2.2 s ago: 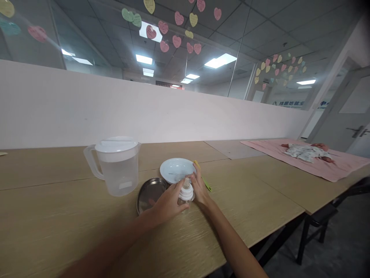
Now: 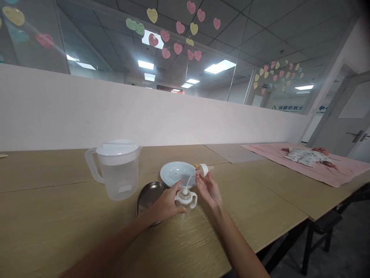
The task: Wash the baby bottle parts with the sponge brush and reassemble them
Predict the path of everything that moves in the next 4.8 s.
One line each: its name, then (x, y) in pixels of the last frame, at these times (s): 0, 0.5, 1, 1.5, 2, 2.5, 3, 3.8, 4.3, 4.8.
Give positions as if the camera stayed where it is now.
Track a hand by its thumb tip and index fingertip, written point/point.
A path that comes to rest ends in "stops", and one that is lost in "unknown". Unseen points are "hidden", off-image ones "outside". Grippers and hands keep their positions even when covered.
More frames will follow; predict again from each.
clear plastic pitcher with lid: (120, 170) (120, 170) (120, 170) (120, 170) (120, 170) (120, 170) (120, 170) (120, 170) (120, 170) (122, 158)
white bottle collar ring: (203, 170) (206, 169) (203, 170) (190, 178) (198, 175) (197, 176) (193, 180) (183, 184) stops
thin straw with white weight: (188, 181) (190, 175) (188, 177) hidden hidden hidden hidden (174, 179) stops
left hand: (188, 213)/(186, 181) (188, 212)/(187, 182) (187, 211)/(187, 182) (188, 212)/(188, 182) (187, 211)/(187, 182) (187, 212)/(186, 181) (185, 213)/(183, 175) (116, 160)/(82, 140) (122, 156)/(113, 145) (142, 168)/(131, 139)
right hand: (206, 172)/(202, 167) (210, 170)/(205, 168) (204, 171)/(203, 171) (193, 179)/(191, 180) (195, 177)/(198, 177) (196, 179)/(195, 171) (190, 182)/(194, 175) (191, 182)/(189, 180) (190, 182)/(189, 183) (191, 182)/(189, 184)

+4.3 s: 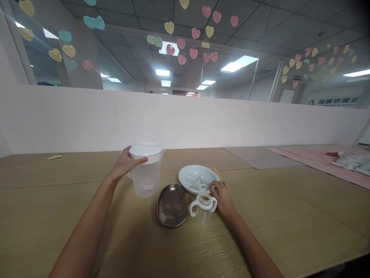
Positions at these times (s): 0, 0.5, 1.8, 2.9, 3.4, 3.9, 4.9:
clear plastic pitcher with lid: (146, 169) (147, 159) (157, 158) (174, 164) (175, 174) (162, 167) (143, 171)
left hand: (147, 157)/(139, 147) (164, 168)/(154, 141) (175, 177)/(175, 151) (185, 184)/(177, 143) (191, 195)/(195, 159) (169, 161)/(154, 139) (143, 175)/(128, 163)

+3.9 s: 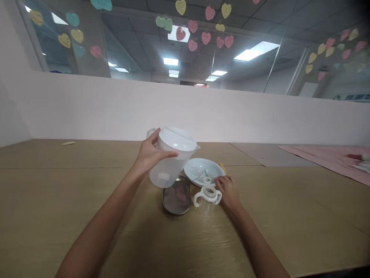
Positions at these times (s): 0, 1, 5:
clear plastic pitcher with lid: (171, 157) (153, 157) (153, 157)
left hand: (177, 152)/(163, 129) (152, 164)/(137, 151) (180, 191)/(182, 192)
right hand: (216, 180)/(214, 182) (219, 179)/(217, 179) (227, 183)/(227, 185)

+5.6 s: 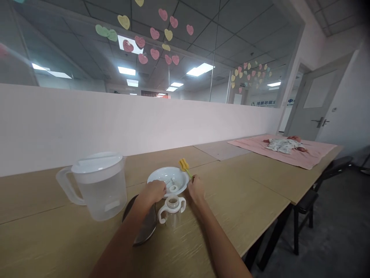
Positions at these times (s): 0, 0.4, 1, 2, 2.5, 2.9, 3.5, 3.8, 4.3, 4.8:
yellow sponge brush with green handle: (186, 168) (183, 168) (184, 169) (178, 164) (168, 174) (180, 165) (177, 166) (174, 167) (181, 160) (179, 163)
thin straw with white weight: hidden hidden hidden (162, 173) (149, 163) (164, 163) (163, 159) (159, 161) (149, 174) (138, 220)
left hand: (165, 191)/(165, 195) (168, 185)/(164, 186) (174, 188)/(168, 193) (164, 158)/(165, 159) (155, 154)/(155, 158) (166, 159)/(165, 160) (162, 161)/(161, 161) (158, 160)/(157, 161) (145, 177)/(146, 176) (145, 203)/(144, 200)
right hand: (193, 180)/(192, 179) (191, 180)/(190, 180) (192, 180)/(190, 181) (190, 179)/(185, 180) (186, 184)/(181, 185) (193, 180)/(188, 178) (191, 181)/(186, 178) (189, 181)/(185, 179) (191, 178)/(187, 176) (190, 178)/(188, 178)

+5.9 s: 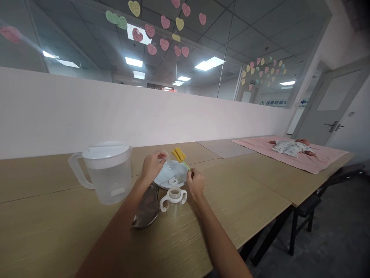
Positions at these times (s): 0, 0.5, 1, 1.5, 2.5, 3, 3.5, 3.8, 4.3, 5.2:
clear plastic bottle cap: (165, 158) (167, 153) (160, 152) (172, 161) (125, 203) (137, 198) (144, 200) stops
left hand: (165, 160)/(167, 157) (172, 156)/(165, 140) (161, 148)/(158, 139) (180, 166)/(180, 154) (145, 195)/(140, 190) (150, 192)/(154, 181) (163, 176)/(169, 173) (168, 178)/(167, 182) unknown
right hand: (191, 172)/(188, 173) (192, 174)/(188, 171) (194, 174)/(190, 172) (193, 176)/(191, 174) (195, 173)/(195, 171) stops

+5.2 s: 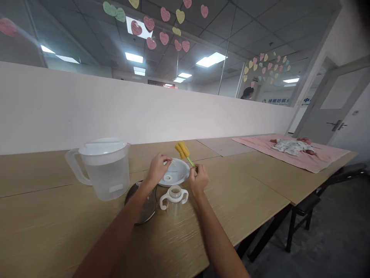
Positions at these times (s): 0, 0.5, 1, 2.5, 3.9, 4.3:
yellow sponge brush with green handle: (184, 153) (179, 158) (173, 163) (174, 177) stops
white bottle collar ring: (168, 178) (168, 178) (168, 178) (156, 183) (158, 180) (163, 179)
clear silicone nipple: (168, 162) (168, 157) (153, 175) hidden hidden hidden
left hand: (171, 162)/(172, 162) (162, 154)/(164, 153) (148, 172)/(155, 174) (156, 193)/(156, 190) (157, 183)/(159, 186) (163, 182)/(162, 178)
right hand: (195, 168)/(193, 167) (191, 173)/(189, 171) (187, 173)/(186, 175) (192, 167)/(194, 174) (188, 168)/(190, 176) (191, 167)/(192, 174)

